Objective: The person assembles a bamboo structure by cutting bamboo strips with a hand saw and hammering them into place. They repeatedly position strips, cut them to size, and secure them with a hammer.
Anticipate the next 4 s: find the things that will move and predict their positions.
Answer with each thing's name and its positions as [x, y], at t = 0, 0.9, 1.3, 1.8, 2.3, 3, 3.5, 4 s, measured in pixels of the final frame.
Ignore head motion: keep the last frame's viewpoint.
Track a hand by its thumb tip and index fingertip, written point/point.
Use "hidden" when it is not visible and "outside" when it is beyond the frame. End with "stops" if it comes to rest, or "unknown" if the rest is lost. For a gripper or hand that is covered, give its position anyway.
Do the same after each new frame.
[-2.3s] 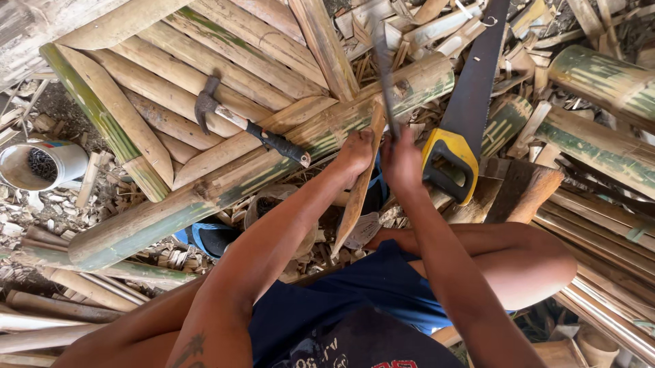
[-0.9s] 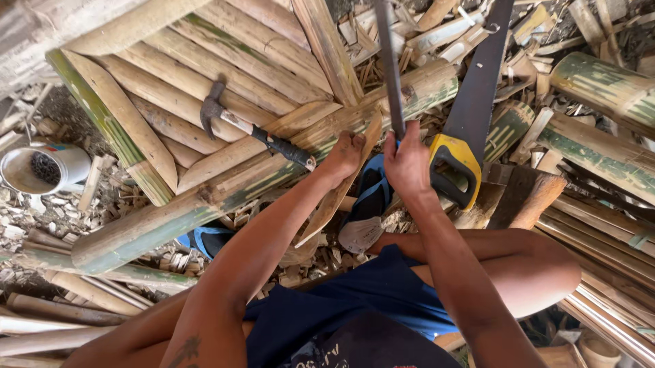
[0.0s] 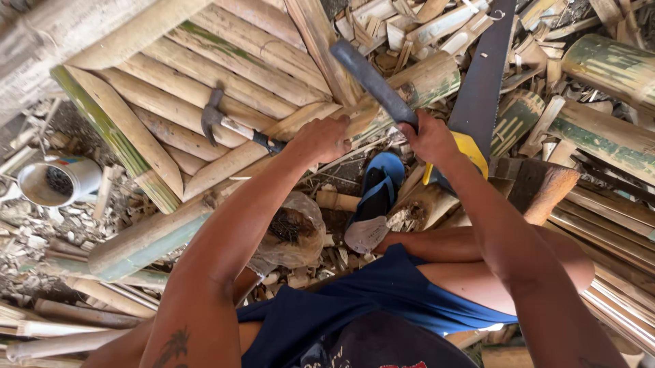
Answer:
pointed flat bamboo strip: [307, 146] [299, 33] [296, 25] [298, 29] [301, 28] [295, 16] [299, 9] [301, 3]
left hand: [348, 145]/[344, 120] [283, 68]/[323, 60] [295, 74]/[326, 63] [294, 76]/[326, 61] [298, 65]/[324, 56] [299, 65]/[317, 32] [299, 1]/[249, 14] outside/[276, 21]
right hand: [398, 127]/[415, 125] [389, 125]/[401, 121] [388, 125]/[398, 123] [385, 122]/[394, 122] [386, 124]/[394, 121] [387, 125]/[395, 126] [387, 126]/[393, 125] [382, 121]/[388, 130]

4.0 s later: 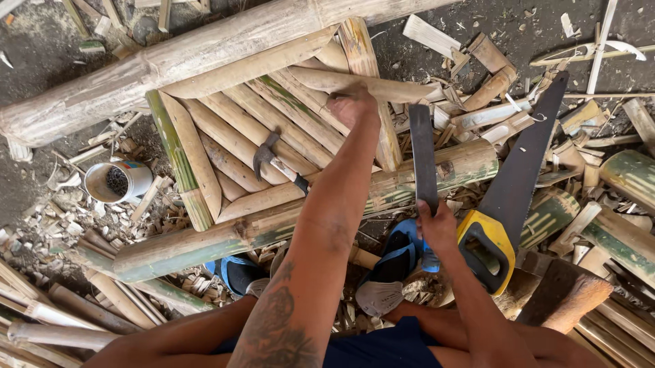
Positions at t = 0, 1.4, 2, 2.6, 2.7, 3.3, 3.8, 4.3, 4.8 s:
pointed flat bamboo strip: [360, 86] [352, 90] [351, 90] [352, 96] [351, 96] [359, 93] [354, 102] [378, 216] [396, 243]
machete with blue handle: [426, 176] [393, 114] [397, 109] [401, 107] [401, 106] [405, 102] [412, 111] [498, 172] [441, 177]
left hand: [355, 81]/[335, 97] [359, 109]/[335, 71] [359, 110]/[334, 74] [358, 109]/[332, 79] [360, 107]/[332, 77] [349, 60]/[332, 64] [353, 135]/[372, 123] [404, 190]/[402, 180] [402, 195]/[408, 210]
right hand: [418, 200]/[422, 208] [376, 155]/[401, 141] [376, 153]/[402, 144] [379, 152]/[403, 143] [380, 151]/[404, 143] [383, 150]/[407, 141] [385, 155]/[410, 148] [453, 211]/[468, 207] [424, 226]/[439, 216]

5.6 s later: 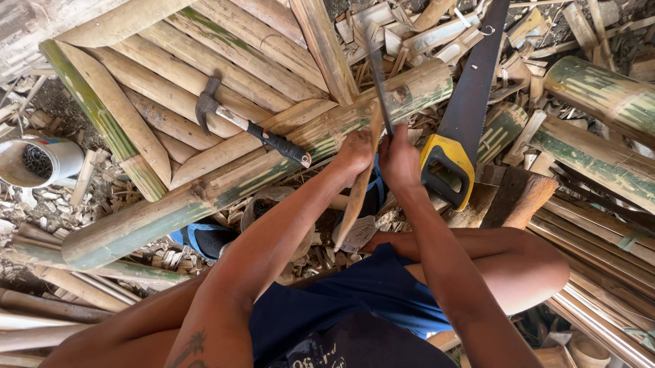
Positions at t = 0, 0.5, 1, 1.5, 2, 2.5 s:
pointed flat bamboo strip: [362, 178] [358, 182] [351, 182] [350, 180] [346, 178] [337, 161]
machete with blue handle: [381, 94] [387, 99] [398, 83] [379, 84] [380, 84] [381, 93]
left hand: [363, 129]/[367, 145] [365, 131]/[364, 140] [361, 132]/[361, 142] [359, 134]/[360, 142] [359, 133]/[358, 140] [366, 158]/[350, 122]
right hand: [386, 142]/[396, 138] [391, 140]/[400, 132] [393, 137]/[404, 136] [388, 136]/[399, 128] [388, 129]/[401, 122] [388, 136]/[398, 129]

